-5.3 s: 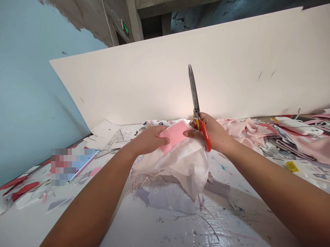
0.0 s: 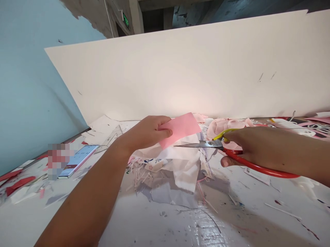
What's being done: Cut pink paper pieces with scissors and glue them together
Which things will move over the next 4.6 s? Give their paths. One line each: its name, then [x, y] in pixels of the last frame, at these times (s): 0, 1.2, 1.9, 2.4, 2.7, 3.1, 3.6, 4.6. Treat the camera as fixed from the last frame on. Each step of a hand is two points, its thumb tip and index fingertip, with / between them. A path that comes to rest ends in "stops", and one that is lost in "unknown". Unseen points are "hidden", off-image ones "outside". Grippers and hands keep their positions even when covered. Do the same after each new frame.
red and yellow scissors: [220, 145] [220, 146] [210, 149] [209, 150] [209, 151] [208, 151] [205, 151] [202, 152]
sheer white fabric piece: [179, 159] [180, 159] [178, 162] [178, 163] [178, 164] [177, 164] stops
right hand: [222, 157]/[236, 153] [220, 157]/[240, 156] [213, 159]/[233, 158] unknown

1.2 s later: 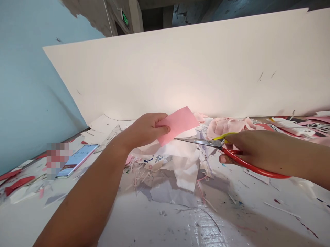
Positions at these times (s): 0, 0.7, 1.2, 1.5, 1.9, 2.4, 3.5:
red and yellow scissors: [219, 145] [209, 147] [208, 149] [208, 150] [207, 150] [204, 150] [202, 151]
sheer white fabric piece: [179, 158] [177, 161] [177, 162] [177, 163] [176, 163] stops
right hand: [220, 156]/[239, 155] [213, 158]/[233, 157] unknown

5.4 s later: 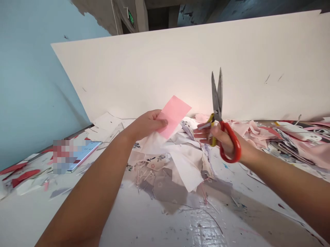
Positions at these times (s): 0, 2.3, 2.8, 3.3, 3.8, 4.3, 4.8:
red and yellow scissors: [219, 121] [197, 112] [199, 111] [210, 136] [203, 149] [194, 147] [190, 147]
pink paper rectangle: [173, 116] [178, 135] [178, 133] [170, 122] [171, 115] [175, 115] [175, 115]
sheer white fabric piece: [178, 156] [176, 165] [176, 164] [175, 157] [174, 156] [173, 157] [172, 157]
left hand: [168, 122]/[165, 124] [168, 144]/[168, 139] [168, 141]/[170, 139] [164, 131]/[165, 128] [165, 125]/[165, 122] [167, 125]/[166, 122] [168, 126]/[165, 123]
right hand: [209, 126]/[201, 130] [186, 125]/[192, 123] [186, 120]/[192, 122] [211, 151]/[223, 148] [206, 160]/[216, 159] [195, 162]/[207, 157] [189, 160]/[200, 157]

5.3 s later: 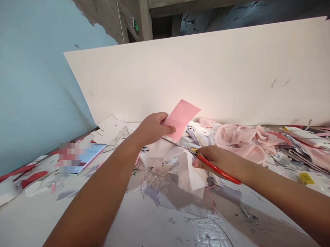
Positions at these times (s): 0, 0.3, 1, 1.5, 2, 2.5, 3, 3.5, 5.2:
red and yellow scissors: [196, 154] [196, 156] [195, 156] [192, 155] [191, 156] [190, 156] [191, 158] [188, 158] [184, 169]
pink paper rectangle: [180, 119] [180, 119] [180, 118] [181, 121] [180, 120] [179, 120] [178, 121] [178, 120] [132, 122]
sheer white fabric piece: [178, 163] [178, 162] [176, 164] [175, 165] [175, 169] [175, 168] [172, 167] [171, 168] [204, 160]
left hand: [173, 130]/[170, 127] [173, 131]/[170, 127] [174, 130]/[172, 127] [174, 133]/[172, 129] [175, 131]/[172, 128] [174, 132]/[171, 129] [174, 131]/[171, 128] [174, 132]/[171, 129] [131, 130]/[127, 131]
right hand: [193, 163]/[210, 165] [193, 164]/[211, 168] [195, 168]/[207, 170] [189, 168]/[204, 169] [185, 164]/[204, 169] [184, 164]/[204, 170] [187, 169]/[206, 171] [183, 169]/[203, 172] [183, 181]/[197, 181]

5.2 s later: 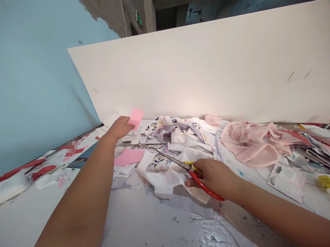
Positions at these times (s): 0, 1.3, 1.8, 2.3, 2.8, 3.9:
red and yellow scissors: [189, 168] [230, 137] [240, 152] stops
pink paper rectangle: [136, 119] [182, 148] [194, 150] [193, 150] [192, 154] [190, 184]
left hand: [135, 127]/[131, 127] [164, 145]/[164, 143] [171, 148]/[173, 150] [177, 148]/[179, 148] [184, 152]/[188, 134] [177, 180]/[171, 177]
right hand: [188, 180]/[203, 181] [232, 141]/[233, 138] [225, 133]/[226, 129] [200, 148]/[206, 148] [201, 152]/[205, 151] [203, 181]/[207, 182]

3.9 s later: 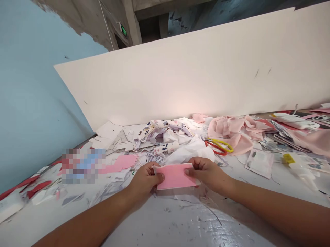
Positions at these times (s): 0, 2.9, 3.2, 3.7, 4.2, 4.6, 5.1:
red and yellow scissors: [216, 145] hidden [189, 154] [190, 159] stops
pink paper rectangle: [176, 176] [152, 154] [146, 149] [148, 149] [151, 151] stops
left hand: [165, 174]/[160, 173] [149, 158]/[143, 156] [143, 154]/[137, 151] [143, 155]/[137, 152] [146, 156]/[140, 153] stops

